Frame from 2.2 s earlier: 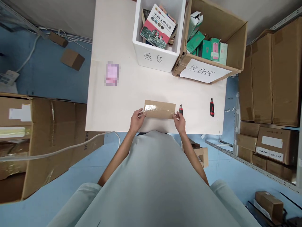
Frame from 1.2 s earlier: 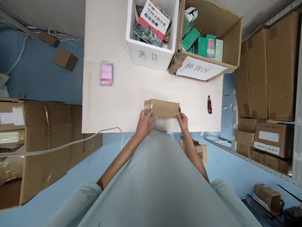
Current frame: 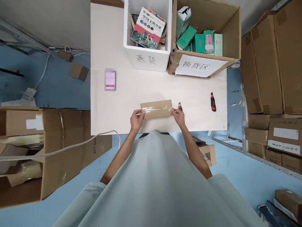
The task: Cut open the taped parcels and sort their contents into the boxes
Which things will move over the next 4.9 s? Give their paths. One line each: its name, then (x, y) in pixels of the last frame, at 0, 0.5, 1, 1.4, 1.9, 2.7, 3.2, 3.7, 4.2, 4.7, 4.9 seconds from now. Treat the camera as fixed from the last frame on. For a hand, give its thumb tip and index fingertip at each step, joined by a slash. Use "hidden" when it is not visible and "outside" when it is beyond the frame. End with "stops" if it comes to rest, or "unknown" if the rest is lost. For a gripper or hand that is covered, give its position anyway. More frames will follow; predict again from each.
small taped cardboard parcel: (157, 109) (158, 116) (155, 112) (154, 113) (155, 111) (151, 115) (149, 115) (148, 115) (148, 115) (151, 115) (151, 114)
red and black utility knife: (180, 108) (180, 108) (180, 108) (181, 110) (173, 112) (155, 116) (140, 116) (141, 116) (149, 116) (172, 115) (173, 114)
left hand: (144, 111)/(140, 112) (147, 122)/(143, 122) (143, 113)/(141, 112) (143, 112)/(139, 111) (143, 111)/(140, 109) (140, 118)/(140, 113) (141, 119)/(140, 112) (140, 119)/(140, 112) (140, 119)/(140, 113) (139, 118)/(139, 112) (139, 117)/(138, 111)
right hand: (170, 108)/(169, 110) (173, 120)/(171, 120) (170, 113)/(169, 116) (178, 116)/(180, 112) unknown

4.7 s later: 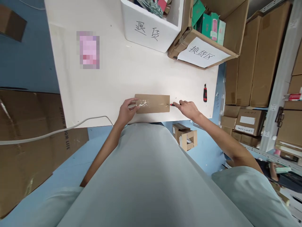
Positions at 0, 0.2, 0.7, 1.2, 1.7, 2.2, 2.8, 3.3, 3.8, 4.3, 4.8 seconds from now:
small taped cardboard parcel: (152, 103) (152, 103) (146, 103) (156, 99) (162, 100) (162, 101) (162, 100) (162, 101) (162, 101) (167, 99) (162, 99)
red and black utility knife: (175, 105) (175, 104) (173, 103) (179, 100) (179, 102) (159, 110) (155, 110) (157, 114) (156, 114) (185, 101) (179, 105)
left hand: (140, 107)/(137, 100) (140, 106)/(136, 99) (133, 105)/(126, 99) (140, 106)/(137, 99) (146, 97)/(146, 93) (155, 97)/(153, 94) (154, 98)/(153, 95) (153, 99)/(154, 95) (153, 99)/(153, 95) (165, 100)/(165, 95) (172, 102)/(172, 98)
right hand: (182, 107)/(174, 104) (179, 105)/(174, 103) (171, 104)/(167, 103) (176, 101)/(171, 98) (177, 105)/(173, 100) (159, 113)/(157, 105) (157, 114)/(157, 106) (159, 119)/(158, 111) (161, 123)/(158, 113) (184, 103)/(180, 100) (177, 107)/(174, 104)

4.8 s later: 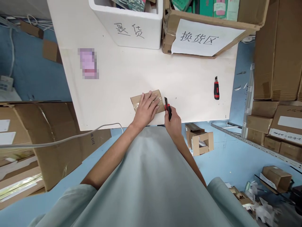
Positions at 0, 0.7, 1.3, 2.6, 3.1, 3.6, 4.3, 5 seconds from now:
small taped cardboard parcel: (148, 103) (146, 103) (147, 103) (132, 110) (149, 105) (147, 106) (149, 105) (150, 105)
red and black utility knife: (168, 109) (166, 108) (164, 105) (162, 108) (153, 108) (142, 107) (146, 107) (176, 106)
left hand: (159, 106)/(161, 101) (157, 107)/(162, 100) (157, 107)/(162, 101) (128, 118)/(119, 104) (135, 109)/(134, 101) (135, 109)/(135, 102) (135, 110)/(135, 103) (135, 108)/(132, 102)
right hand: (167, 111)/(166, 107) (165, 111)/(164, 103) (166, 115)/(167, 103) (159, 104)/(160, 104) unknown

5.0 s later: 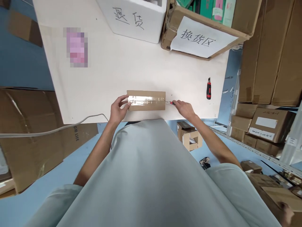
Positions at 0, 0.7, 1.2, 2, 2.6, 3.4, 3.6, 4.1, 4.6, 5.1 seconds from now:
small taped cardboard parcel: (146, 100) (138, 99) (143, 98) (134, 101) (136, 101) (137, 102) (136, 100) stops
red and black utility knife: (172, 103) (163, 104) (152, 107) (112, 114) (103, 114) (140, 122) (147, 117) (144, 107) (159, 122) (171, 104)
left hand: (131, 102)/(128, 96) (118, 103)/(116, 98) (130, 105)/(129, 100) (125, 98)/(124, 93) (126, 98)/(126, 93) (131, 98)/(135, 92) (147, 103)/(152, 101) (147, 101)/(154, 100) (146, 101)/(152, 100) (144, 103)/(148, 96)
right hand: (177, 106)/(173, 103) (161, 105)/(159, 101) (158, 107)/(155, 102) (129, 115)/(130, 107) (125, 115)/(128, 110) (151, 120)/(153, 112) (157, 115)/(157, 107) (153, 106)/(155, 100) (165, 125)/(164, 125) (171, 105)/(175, 99)

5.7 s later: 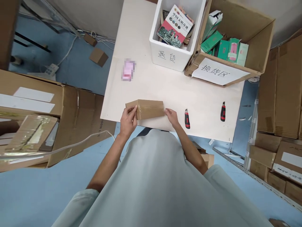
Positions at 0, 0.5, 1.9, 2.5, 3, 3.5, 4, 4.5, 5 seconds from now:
small taped cardboard parcel: (145, 110) (150, 107) (165, 108) (164, 107) (163, 102) (176, 107) (166, 110) (168, 111) (169, 110)
red and black utility knife: (187, 119) (187, 119) (187, 119) (187, 119) (188, 117) (197, 115) (171, 114) (153, 118) (152, 117)
left hand: (135, 113)/(139, 105) (146, 111)/(153, 105) (155, 108)/(154, 109) (159, 109)/(151, 99) (174, 115)/(179, 96) (173, 118)/(171, 92) (158, 112)/(156, 100) (157, 105)/(157, 104) (158, 105)/(158, 104)
right hand: (165, 110)/(164, 108) (165, 114)/(163, 114) (179, 113)/(179, 115) (183, 113)/(182, 113) (185, 122)/(186, 118) (190, 120)/(193, 114) (170, 118)/(170, 114) (156, 123)/(159, 114) (155, 123)/(158, 114)

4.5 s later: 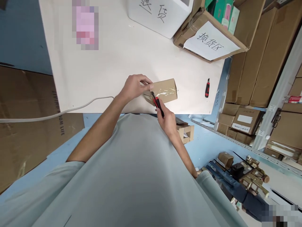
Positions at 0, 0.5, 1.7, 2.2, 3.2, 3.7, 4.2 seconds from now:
small taped cardboard parcel: (161, 92) (162, 92) (159, 91) (164, 89) (149, 90) (151, 85) (153, 88)
red and black utility knife: (158, 105) (154, 103) (183, 99) (184, 101) (188, 107) stops
left hand: (154, 86)/(152, 85) (153, 87)/(153, 85) (138, 91)/(138, 90) (134, 91)/(136, 94) (144, 99)/(135, 87) (142, 100)/(131, 83) (153, 98)/(154, 99)
right hand: (157, 109)/(157, 98) (155, 109)/(155, 98) (175, 98)/(178, 94) (174, 95)/(174, 86) (170, 90)/(168, 83) (169, 75)/(171, 74) (162, 97)/(159, 97)

